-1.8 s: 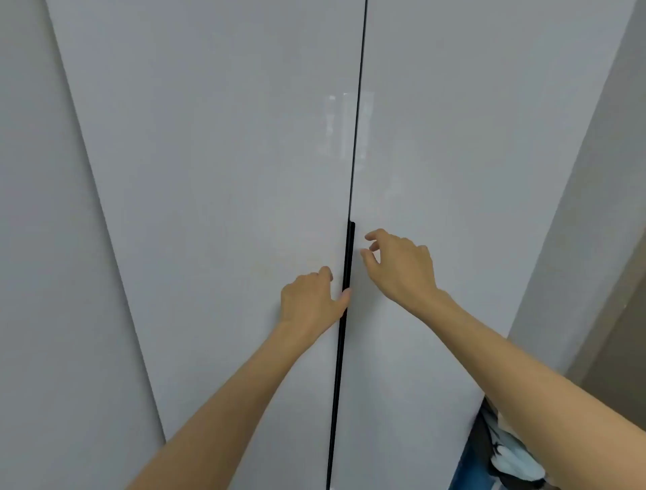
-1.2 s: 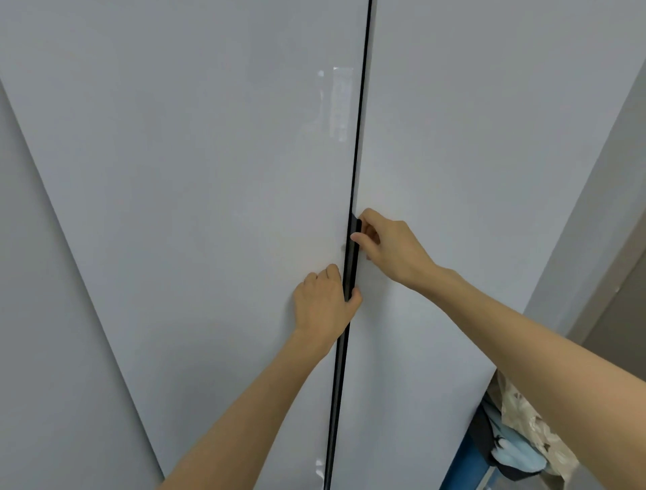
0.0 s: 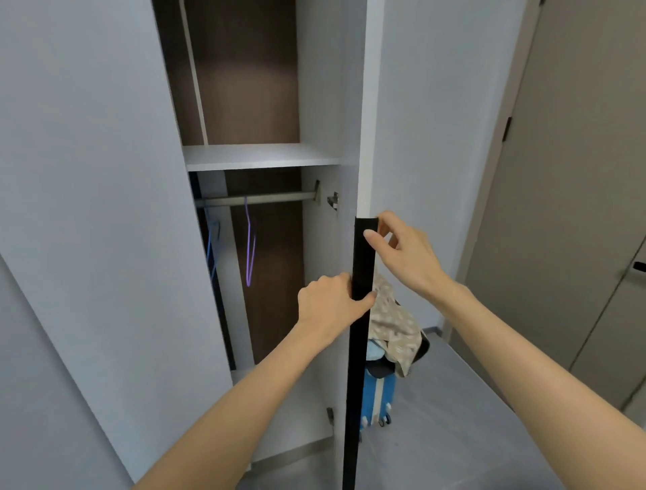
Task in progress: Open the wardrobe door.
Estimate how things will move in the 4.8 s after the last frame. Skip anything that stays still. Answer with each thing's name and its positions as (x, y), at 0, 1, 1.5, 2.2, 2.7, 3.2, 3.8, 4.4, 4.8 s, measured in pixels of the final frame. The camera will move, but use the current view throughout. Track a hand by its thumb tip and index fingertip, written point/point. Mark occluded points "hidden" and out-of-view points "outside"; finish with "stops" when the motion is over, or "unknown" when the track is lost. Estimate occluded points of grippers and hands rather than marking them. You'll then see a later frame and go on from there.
white wardrobe door with black handle: (355, 237) (374, 266) stops
plain white wardrobe door: (106, 242) (106, 242) (106, 242) (109, 208) (118, 222) (95, 248) (1, 265) outside outside
left hand: (378, 287)/(351, 293) (340, 299)/(326, 263) (231, 275)/(187, 243) (214, 245)/(167, 210) (207, 258)/(160, 224) (164, 298)/(122, 264) (38, 364)/outside outside outside
right hand: (367, 230)/(374, 237) (403, 258)/(402, 260) (258, 249)/(252, 231) (182, 190)/(185, 184) (172, 203)/(180, 198) (138, 227)/(126, 220) (30, 294)/outside outside outside

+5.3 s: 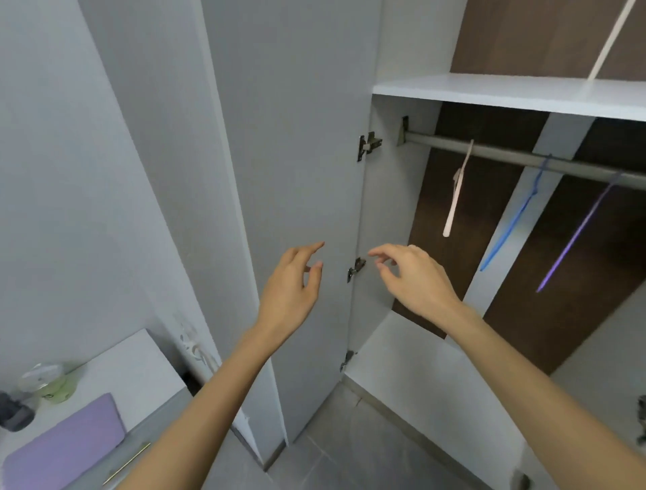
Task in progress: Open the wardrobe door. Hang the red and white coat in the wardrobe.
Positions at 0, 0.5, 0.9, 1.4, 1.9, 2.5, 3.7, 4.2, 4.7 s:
left hand: (318, 262)/(322, 241) (443, 380)/(456, 362) outside unknown
right hand: (381, 263)/(369, 252) (522, 457)/(511, 424) outside unknown

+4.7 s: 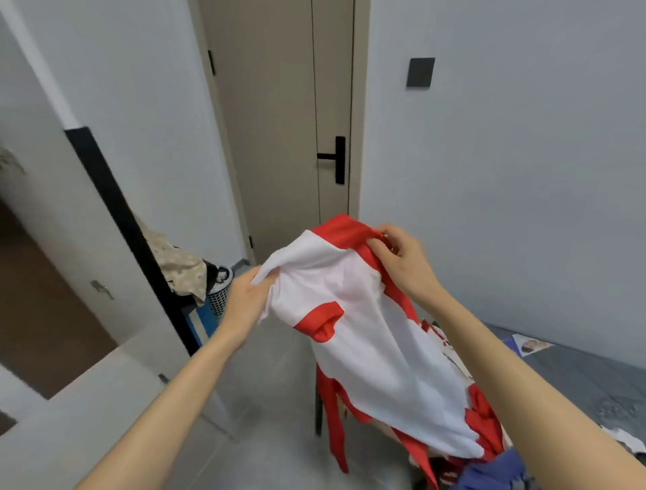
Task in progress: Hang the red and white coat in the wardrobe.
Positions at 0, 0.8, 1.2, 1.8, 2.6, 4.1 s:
red and white coat: (373, 343) outside outside outside outside outside
left hand: (277, 272)/(282, 284) outside outside outside outside outside
right hand: (372, 236)/(365, 243) outside outside outside outside outside

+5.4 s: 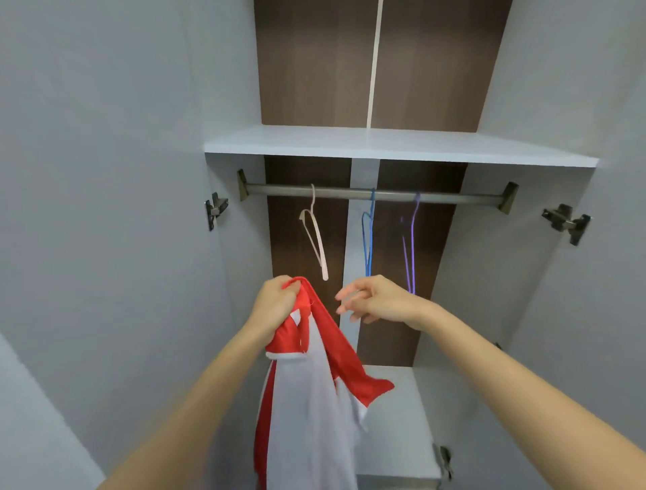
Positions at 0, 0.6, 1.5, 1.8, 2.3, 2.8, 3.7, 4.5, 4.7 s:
red and white coat: (311, 384) (282, 302) (290, 335) (304, 378) outside outside outside outside outside
pale pink hanger: (315, 237) (316, 238) (355, 272) (418, 342) outside outside outside (306, 489) (327, 480)
left hand: (294, 280)/(306, 290) (272, 235)/(280, 239) (286, 259)/(291, 262) (303, 279)/(308, 283) (353, 388)/(355, 382) outside outside (117, 488)/outside (175, 487)/(190, 465)
right hand: (345, 302)/(336, 299) (305, 221)/(316, 212) (356, 239)/(350, 250) (416, 301)/(408, 322) outside outside outside outside outside

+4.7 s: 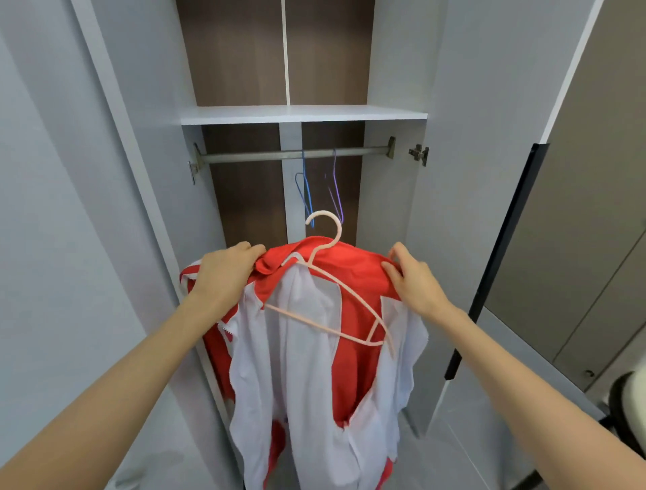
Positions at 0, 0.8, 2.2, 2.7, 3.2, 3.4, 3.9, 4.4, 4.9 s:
red and white coat: (308, 354) (411, 406) outside outside outside outside outside outside outside
pale pink hanger: (318, 288) (438, 312) outside outside outside outside stops
left hand: (261, 257)/(262, 255) (395, 321)/(390, 318) outside outside outside outside outside outside outside
right hand: (384, 260)/(393, 265) (468, 310)/(471, 319) outside outside outside outside outside outside outside

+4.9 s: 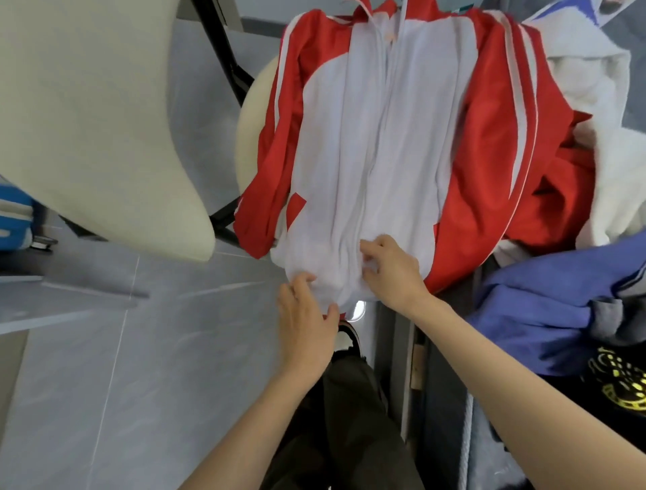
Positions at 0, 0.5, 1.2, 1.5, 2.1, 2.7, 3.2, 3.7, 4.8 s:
red and white coat: (384, 157) (374, 200) (387, 175) (397, 148) (385, 145) (385, 148) (384, 157) (384, 163) (381, 164)
left hand: (334, 303)/(314, 276) (340, 292)/(342, 294) (339, 244)/(347, 238) (332, 176)/(330, 171) (322, 230)/(312, 249) (345, 245)/(331, 246) (336, 244)/(341, 250) (356, 249)/(356, 252) (337, 263)/(330, 249)
right hand: (368, 268)/(353, 248) (406, 292)/(414, 292) (470, 219)/(459, 216) (395, 176)/(397, 160) (367, 225)/(337, 197) (368, 233)/(337, 212) (361, 274)/(349, 285) (342, 283)/(341, 292) (348, 293)/(340, 292)

